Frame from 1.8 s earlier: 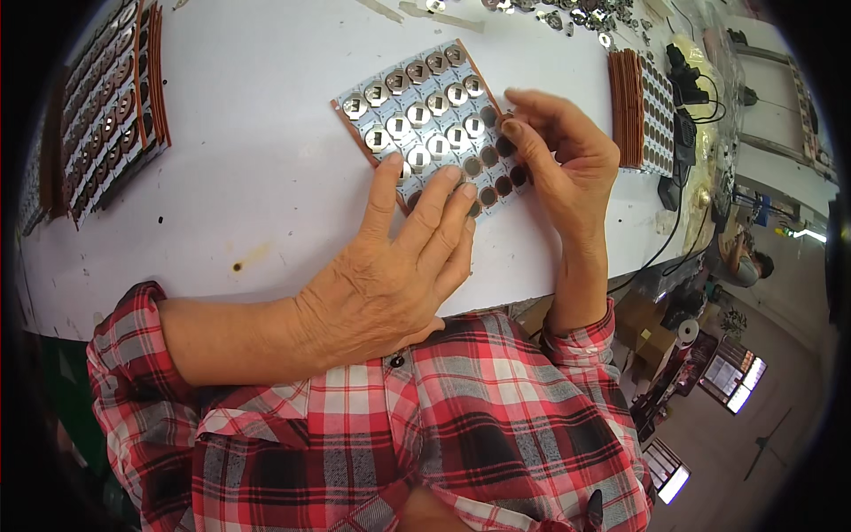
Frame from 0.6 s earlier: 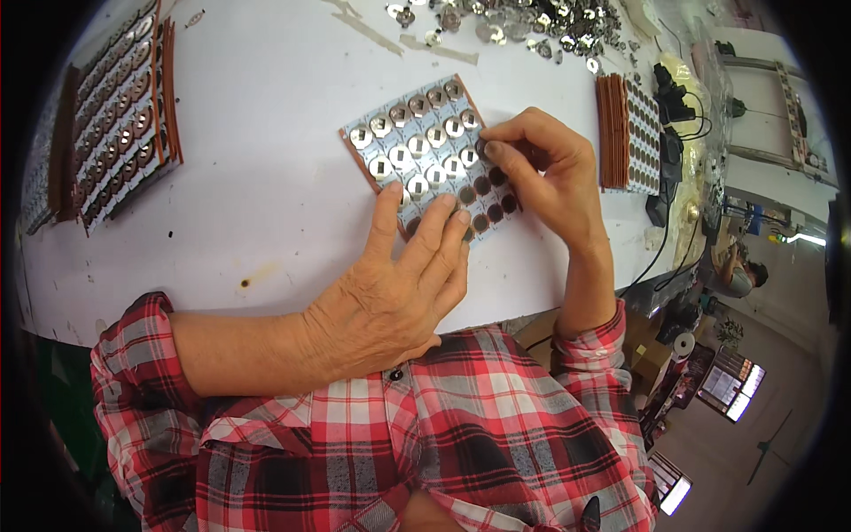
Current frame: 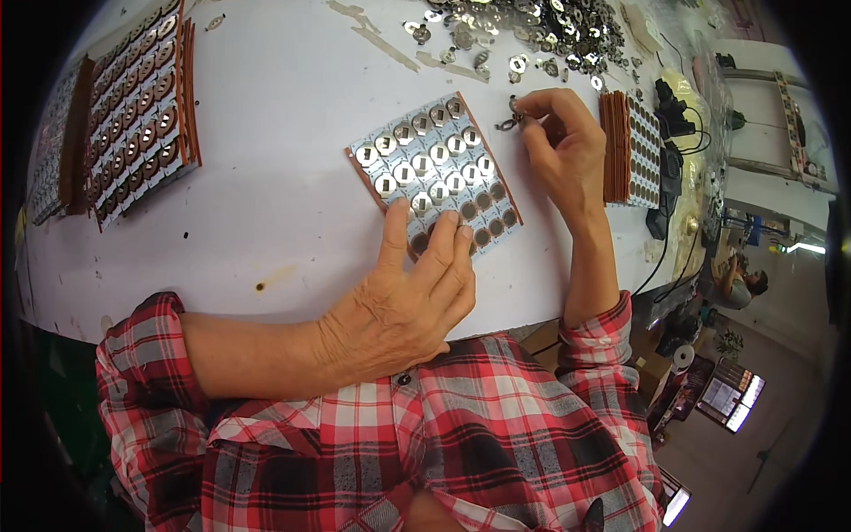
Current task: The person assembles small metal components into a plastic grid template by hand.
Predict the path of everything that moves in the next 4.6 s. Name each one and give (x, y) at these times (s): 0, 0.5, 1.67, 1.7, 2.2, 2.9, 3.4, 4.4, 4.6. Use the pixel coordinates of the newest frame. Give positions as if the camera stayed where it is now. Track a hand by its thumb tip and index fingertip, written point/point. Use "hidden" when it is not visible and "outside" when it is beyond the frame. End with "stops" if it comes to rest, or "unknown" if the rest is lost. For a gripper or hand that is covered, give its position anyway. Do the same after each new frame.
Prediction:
pale blue grid board with orange edges: (435, 180) (433, 181) (466, 178) (467, 179) (459, 175) (457, 181) (442, 166) stops
small round metal clip: (508, 122) (509, 137) (429, 237) (430, 238) (420, 236) (445, 232) stops
small round metal clip: hidden hidden hidden hidden hidden (530, 121) (506, 222) (464, 262) (450, 269)
small round metal clip: hidden hidden hidden hidden hidden hidden hidden (454, 259) (484, 332)
left hand: (437, 338)/(454, 263) (435, 338)/(453, 264) (420, 335)/(430, 283) (421, 335)/(430, 281) (425, 339)/(429, 285) (418, 342)/(430, 278) (470, 289)/(473, 231) (443, 267)/(443, 267) (461, 326)/(466, 318)
right hand: (526, 118)/(518, 105) (518, 136)/(517, 126) (444, 234)/(441, 219) (444, 235)/(441, 221) (442, 237)/(434, 225) (539, 114)/(540, 109) (531, 199)/(517, 193) (473, 255)/(466, 242) (464, 258)/(450, 252)

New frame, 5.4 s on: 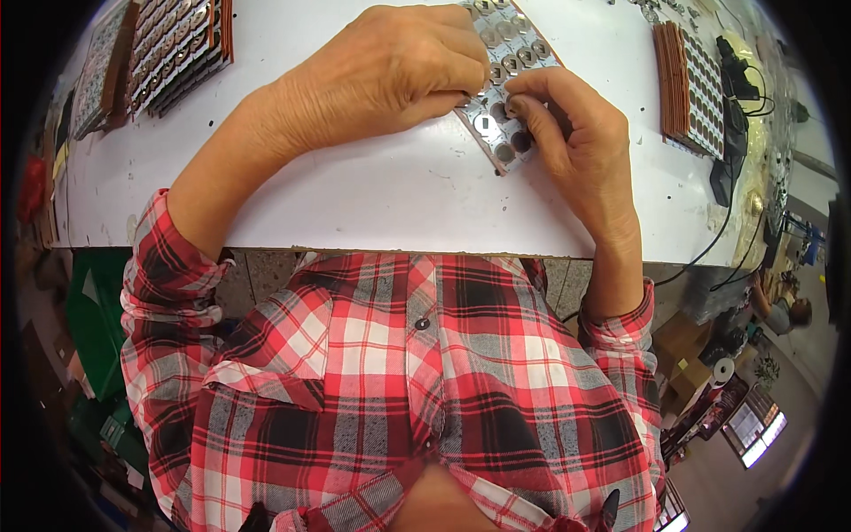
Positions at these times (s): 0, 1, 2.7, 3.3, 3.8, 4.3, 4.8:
small round metal clip: (512, 106) (498, 120) (457, 111) stops
small round metal clip: (471, 96) (482, 82) (521, 123) (523, 101) (510, 105) (477, 108) (477, 108)
left hand: (465, 79)/(472, 70) (439, 101)/(462, 89) (451, 118)/(494, 76) (462, 113)/(492, 76) (468, 133)/(492, 81) (456, 130)/(481, 79) (434, 119)/(457, 76)
right hand: (518, 99)/(512, 83) (509, 124)/(502, 108) (543, 128)/(533, 110) (530, 109)/(529, 92) (526, 110)/(522, 97) (544, 85)/(534, 69) (580, 13)/(580, 14)

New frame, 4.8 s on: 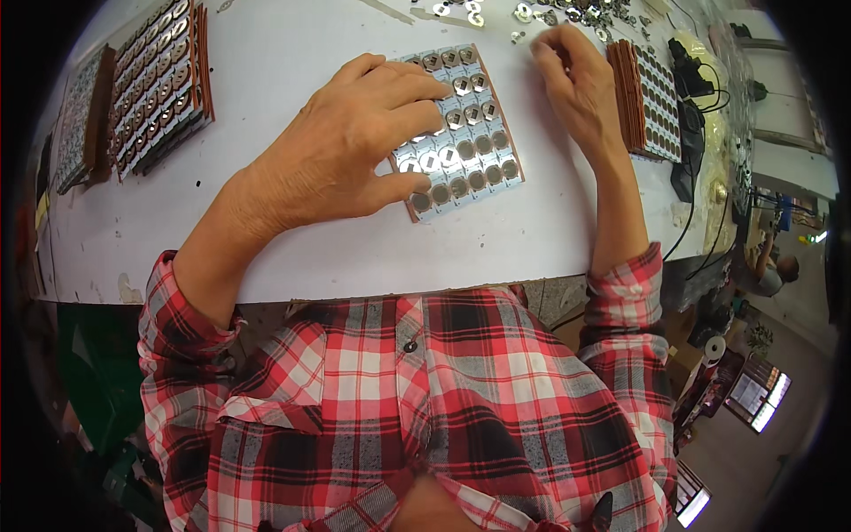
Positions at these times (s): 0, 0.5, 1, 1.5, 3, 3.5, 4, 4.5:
pale blue grid board with orange edges: (443, 130) (445, 133) (439, 131) (437, 133) (427, 145) (430, 139) stops
small round metal clip: hidden (539, 53) (478, 143) (466, 151) (430, 163) stops
small round metal clip: hidden hidden hidden hidden hidden hidden (477, 11) (522, 148)
left hand: (409, 168)/(428, 128) (408, 173)/(432, 126) (419, 176)/(437, 125) (445, 150)/(466, 115) (436, 194)/(448, 137) (429, 193)/(437, 134) (434, 188)/(436, 127) (420, 181)/(429, 129)
right hand: (537, 46)/(537, 46) (534, 54)/(534, 47) (484, 145)/(484, 132) (482, 150)/(480, 141) (479, 161)/(473, 140) (504, 31)/(495, 21) (478, 19)/(497, 23) (534, 146)/(542, 140)

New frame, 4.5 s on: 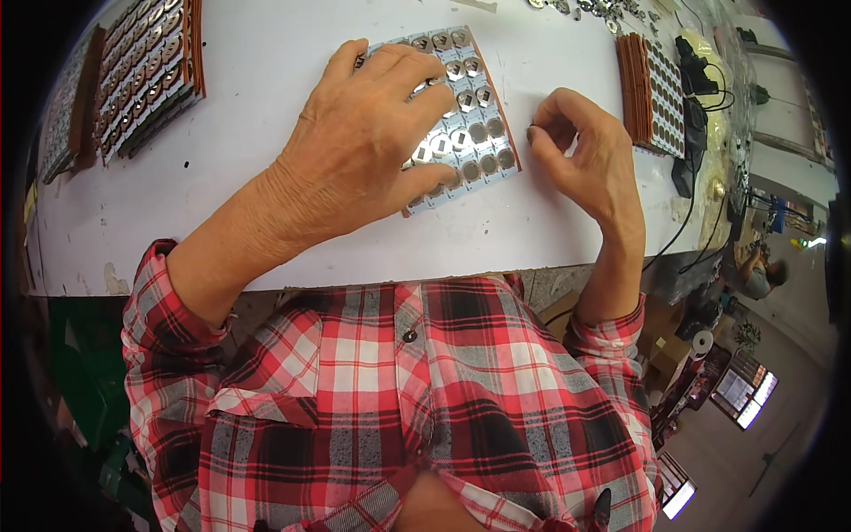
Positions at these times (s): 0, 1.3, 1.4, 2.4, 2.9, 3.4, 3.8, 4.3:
pale blue grid board with orange edges: (436, 117) (437, 117) (435, 118) (434, 112) (432, 109) (433, 111) (431, 111) (410, 110)
small round metal clip: (531, 133) (489, 130) (480, 133) stops
small round metal clip: hidden hidden hidden outside (505, 115) (507, 120) (492, 122) (492, 126)
left hand: (422, 162)/(436, 108) (428, 162)/(453, 106) (427, 162)/(451, 104) (425, 174)/(445, 100) (422, 170)/(445, 91) (418, 169)/(445, 91) (418, 168)/(441, 92) (412, 181)/(420, 106)
right hand: (540, 131)/(548, 126) (499, 123)/(490, 111) (492, 128)/(484, 116) outside (514, 107)/(504, 90) (514, 115)/(509, 107) (505, 122)/(496, 113) (490, 48)/(492, 28)

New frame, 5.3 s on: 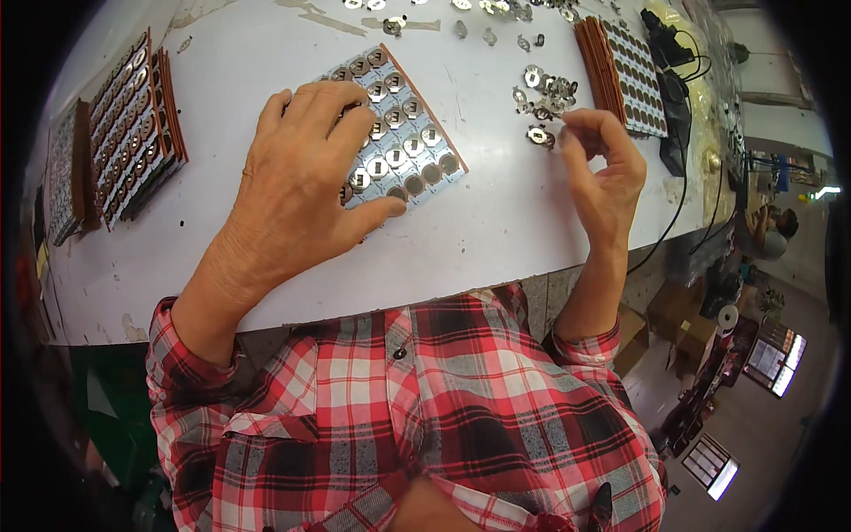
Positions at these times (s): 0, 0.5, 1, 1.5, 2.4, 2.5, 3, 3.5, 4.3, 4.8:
pale blue grid board with orange edges: (383, 133) (400, 148) (401, 147) (399, 147) (400, 146) (399, 147) (399, 144) (383, 149) stops
small round metal clip: (539, 136) (539, 136) (539, 136) (539, 136) (531, 196) (533, 197) (528, 199) (465, 186) (382, 221) (375, 227)
left hand: (368, 200)/(372, 120) (377, 210)/(394, 131) (371, 199)/(388, 128) (370, 197)/(386, 126) (372, 198)/(386, 127) (371, 198)/(384, 126) (358, 181)/(369, 115) (341, 173)/(353, 100) (364, 194)/(362, 109) (365, 198)/(361, 111)
right hand: (565, 134)/(566, 121) (548, 178)/(551, 153) (560, 154)/(562, 142) (531, 146)/(526, 129) (562, 182)/(563, 172) (563, 184)/(565, 173) (541, 208)/(542, 190) (468, 194)/(464, 170) (396, 220)/(393, 210) (392, 224)/(388, 216)

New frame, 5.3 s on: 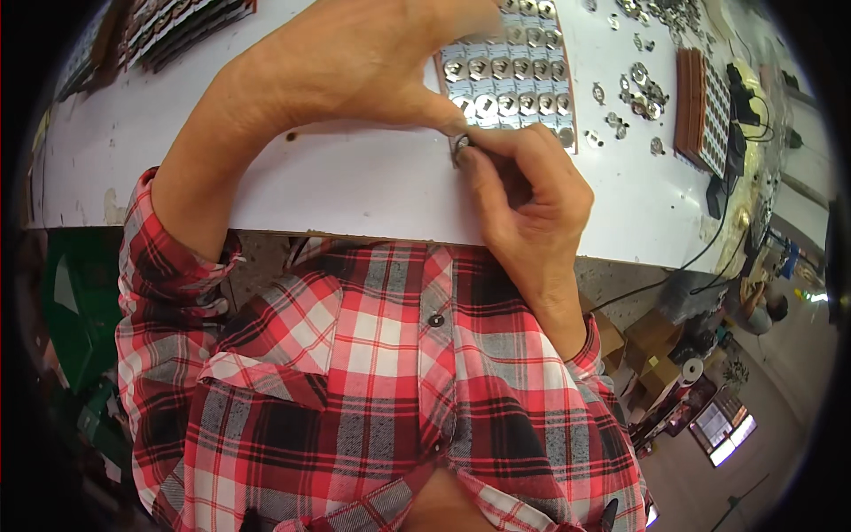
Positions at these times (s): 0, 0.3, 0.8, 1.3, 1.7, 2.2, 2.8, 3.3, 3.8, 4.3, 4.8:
small round metal clip: (461, 148) (464, 146) (478, 142) stops
small round metal clip: (593, 137) (593, 137) (592, 137) (557, 140) (501, 148) (501, 139) stops
small round metal clip: (598, 93) (598, 93) (598, 93) (598, 93) (598, 93) (598, 93) (598, 93) (598, 93) (601, 99) (593, 112) (530, 143)
left hand: (469, 114)/(497, 26) (467, 111)/(498, 24) (467, 129)/(528, 33) (459, 112)/(502, 19) (463, 113)/(507, 21) (467, 110)/(507, 21) (469, 108)/(504, 23) (481, 104)/(529, 28) (468, 112)/(503, 24) (473, 102)/(516, 23) (481, 118)/(506, 23)
right hand: (473, 156)/(478, 143) (471, 155)/(478, 143) (579, 145)/(589, 132) (559, 153)/(561, 133) (519, 146)/(513, 123) (508, 148)/(515, 116) (504, 146)/(518, 101) (605, 102)/(610, 82) (608, 96)/(605, 86) (610, 114)/(602, 102) (541, 141)/(541, 134)

